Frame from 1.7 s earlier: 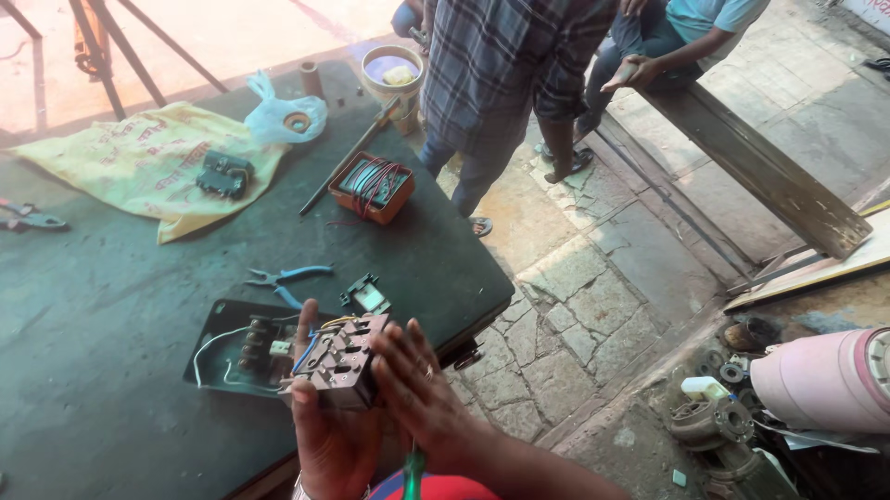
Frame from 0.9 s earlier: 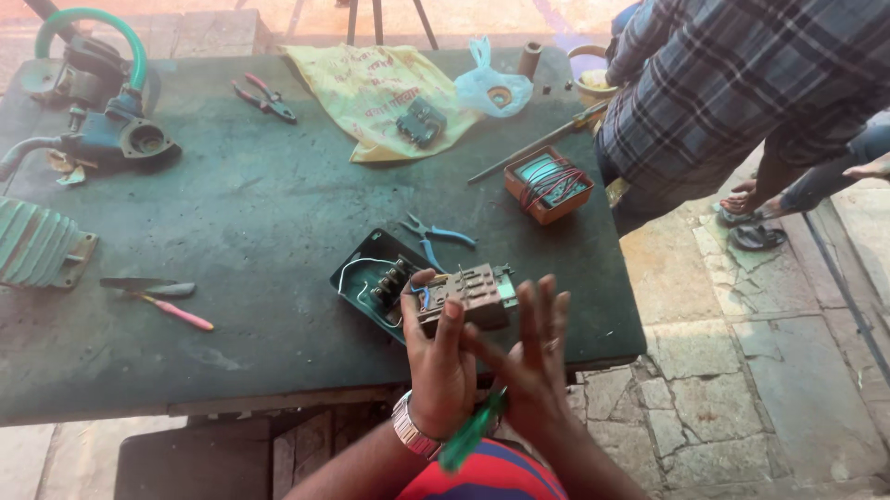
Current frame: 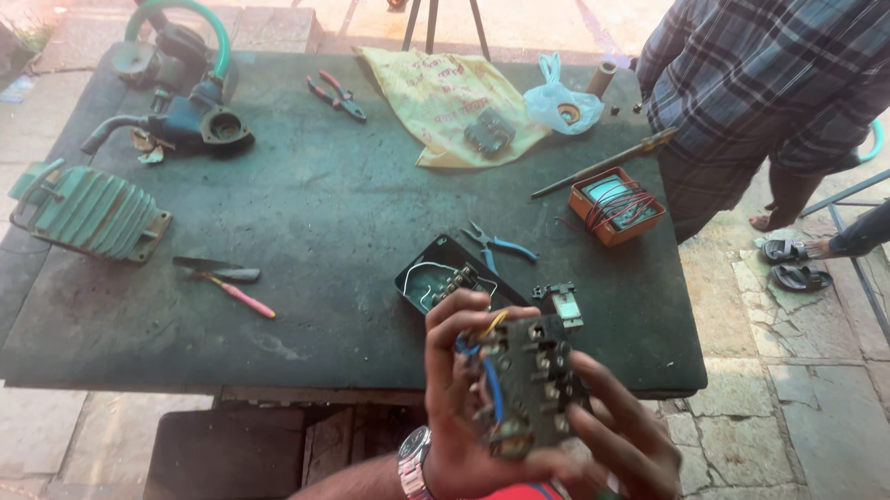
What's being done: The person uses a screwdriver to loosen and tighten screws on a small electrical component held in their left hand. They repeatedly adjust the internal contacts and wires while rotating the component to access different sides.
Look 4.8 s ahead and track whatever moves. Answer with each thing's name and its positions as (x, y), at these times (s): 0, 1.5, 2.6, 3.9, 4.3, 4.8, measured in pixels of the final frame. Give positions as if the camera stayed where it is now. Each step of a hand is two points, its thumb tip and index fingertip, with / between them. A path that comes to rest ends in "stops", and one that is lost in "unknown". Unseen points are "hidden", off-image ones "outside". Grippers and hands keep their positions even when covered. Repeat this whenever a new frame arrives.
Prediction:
black electrical contactor block: (526, 382) (348, 318) (366, 301) (332, 301) (306, 294) (280, 313)
green-handled screwdriver: hidden (414, 414) (435, 425) (380, 385) (411, 349) (451, 350)
left hand: (566, 476)/(484, 314) (294, 293)/(356, 266) (309, 292)/(366, 246) (281, 281)/(341, 244) (254, 283)/(300, 250) (233, 304)/(277, 271)
right hand: (564, 454)/(586, 409) (460, 477)/(436, 450) (440, 488)/(437, 477) (376, 467)/(383, 443) (403, 350)/(409, 339) (464, 363)/(464, 347)

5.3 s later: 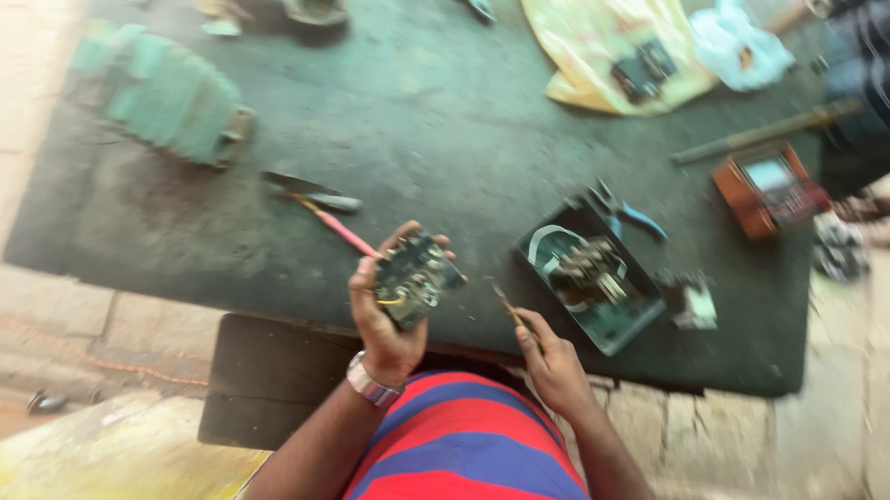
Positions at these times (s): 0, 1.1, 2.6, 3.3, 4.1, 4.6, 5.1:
black electrical contactor block: (414, 279) (350, 260) (527, 313) (583, 346) (597, 357) (575, 332) (584, 346)
green-handled screwdriver: (517, 318) (505, 260) (545, 368) (581, 398) (591, 389) (586, 373) (586, 384)
left hand: (367, 259)/(415, 227) (295, 238)/(348, 212) (478, 276)/(545, 247) (548, 334)/(595, 286) (561, 330)/(615, 294) (535, 297)/(587, 264) (554, 322)/(597, 281)
right hand: (522, 334)/(519, 318) (506, 227)/(498, 233) (552, 400)/(555, 364) (592, 431)/(585, 391) (597, 419)/(593, 380) stops

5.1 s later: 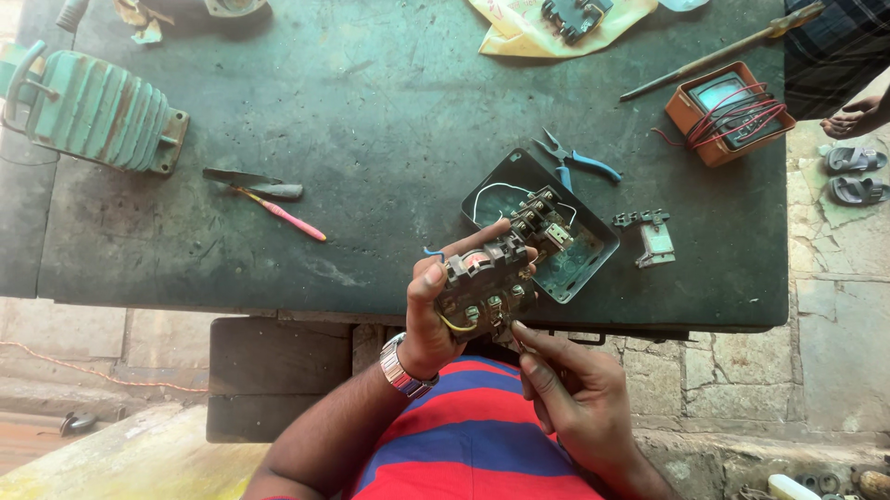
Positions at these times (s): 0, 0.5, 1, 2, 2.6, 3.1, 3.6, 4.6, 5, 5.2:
black electrical contactor block: (485, 287) (488, 280) (484, 280) (572, 291) (498, 283) (463, 270) (462, 270) (447, 271) (448, 283) (433, 256)
green-handled screwdriver: (510, 331) (590, 354) (652, 372) hidden (584, 336) (690, 390) (560, 348) (557, 349) (564, 341) (560, 343)
small metal screw: hidden hidden hidden hidden hidden (747, 296) (670, 306) stops
left hand: (437, 265)/(503, 222) (440, 249)/(504, 215) (435, 257)/(485, 218) (531, 268)/(567, 227) (451, 257)/(507, 221) (410, 239)/(477, 209) (407, 247)/(477, 205) (395, 249)/(456, 208) (373, 252)/(453, 201) (373, 230)/(446, 185)
right hand: (528, 364)/(515, 325) (542, 359)/(540, 318) (637, 312)/(639, 281) (618, 336)/(625, 323) (553, 303)/(559, 300) (713, 329)/(735, 306) (507, 315)/(510, 292) (492, 321)/(489, 297) (489, 312)/(486, 297) (498, 316)/(498, 299)

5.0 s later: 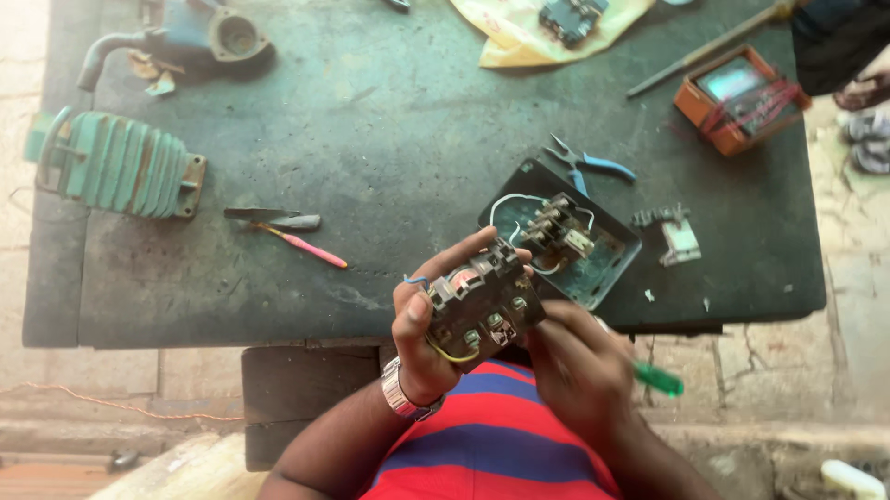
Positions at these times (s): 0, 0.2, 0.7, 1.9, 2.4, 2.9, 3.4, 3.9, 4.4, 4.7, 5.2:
black electrical contactor block: (483, 306) (460, 282) (476, 290) (485, 308) (493, 310) (446, 292) (427, 286) stops
green-handled screwdriver: (605, 354) (602, 357) (616, 345) (585, 352) (584, 350) (574, 358) (567, 364) (524, 327) (650, 341) (615, 370) (604, 382)
left hand: (409, 283)/(479, 222) (405, 261)/(470, 207) (423, 256)/(488, 212) (441, 293)/(496, 234) (446, 285)/(503, 232) (392, 264)/(457, 214) (376, 261)/(443, 215) (378, 260)/(444, 210) (377, 261)/(437, 208) (376, 261)/(441, 207) (391, 275)/(451, 208)
right hand: (524, 329)/(521, 315) (534, 333)/(534, 317) (523, 327)/(516, 311) (515, 344)/(513, 326) (528, 346)/(519, 337) (497, 308)/(501, 309) (555, 311)/(538, 288) (523, 344)/(518, 304) (703, 397)/(714, 371) (706, 407)/(717, 388) (679, 426)/(692, 435)

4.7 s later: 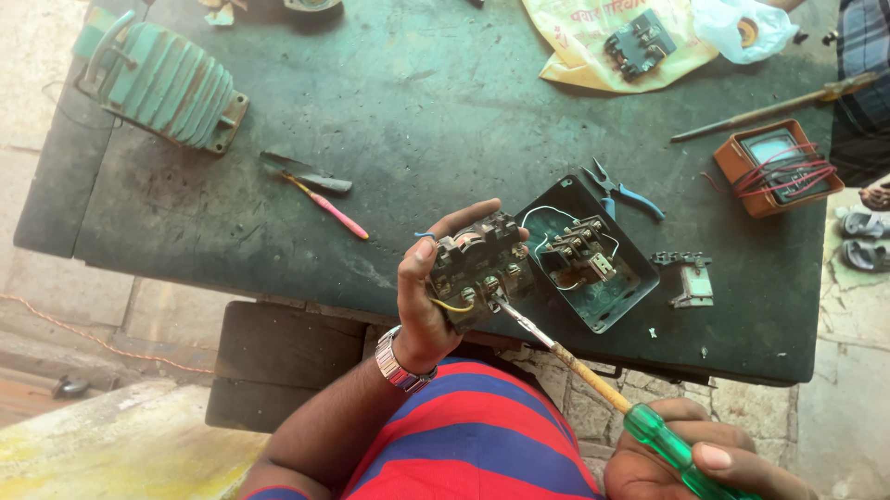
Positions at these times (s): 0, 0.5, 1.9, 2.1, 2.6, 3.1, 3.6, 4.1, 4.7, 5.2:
black electrical contactor block: (478, 269) (486, 272) (460, 256) (476, 257) (464, 249) (458, 237) (455, 241) (457, 242) (462, 239) (476, 237)
green-handled screwdriver: (615, 397) (613, 405) (523, 283) (531, 284) (503, 266) (501, 254) (501, 235) (503, 232) (497, 223) (499, 220)
left hand: (426, 238)/(494, 201) (443, 254)/(505, 205) (464, 214)/(474, 213) (494, 225)/(495, 225) (456, 229)/(428, 196) (485, 261)/(440, 175) (484, 268)/(447, 185) (483, 268)/(453, 195) (483, 266)/(459, 190) (488, 264)/(469, 192)
right hand: (699, 450)/(713, 434) (681, 461)/(693, 472) (577, 284)/(565, 279) (577, 285)/(572, 276) (511, 262)/(510, 260) (489, 253)/(514, 213) (491, 230)/(514, 195) (502, 230)/(514, 189) (511, 227)/(515, 192) (497, 233)/(503, 198)

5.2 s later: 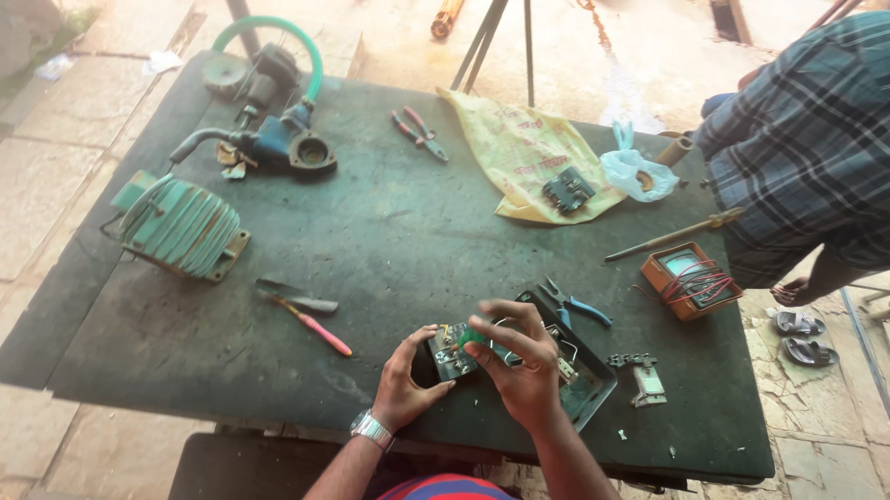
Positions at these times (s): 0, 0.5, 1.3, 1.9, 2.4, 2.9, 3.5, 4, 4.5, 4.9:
green-handled screwdriver: (470, 336) (471, 342) (480, 332) (487, 337) (485, 342) (495, 335) (501, 324) (506, 335) (491, 320) (492, 314)
left hand: (463, 377)/(443, 313) (466, 381)/(450, 323) (467, 385)/(463, 338) (475, 385)/(463, 337) (473, 388)/(460, 337) stops
right hand: (469, 348)/(472, 318) (470, 350)/(472, 323) (485, 338)/(480, 311) (497, 339)/(496, 312) (492, 352)/(491, 319) (496, 332)/(512, 301) (508, 320)/(528, 293) (516, 332)/(536, 307) (499, 305)/(500, 287) (501, 300)/(505, 275)

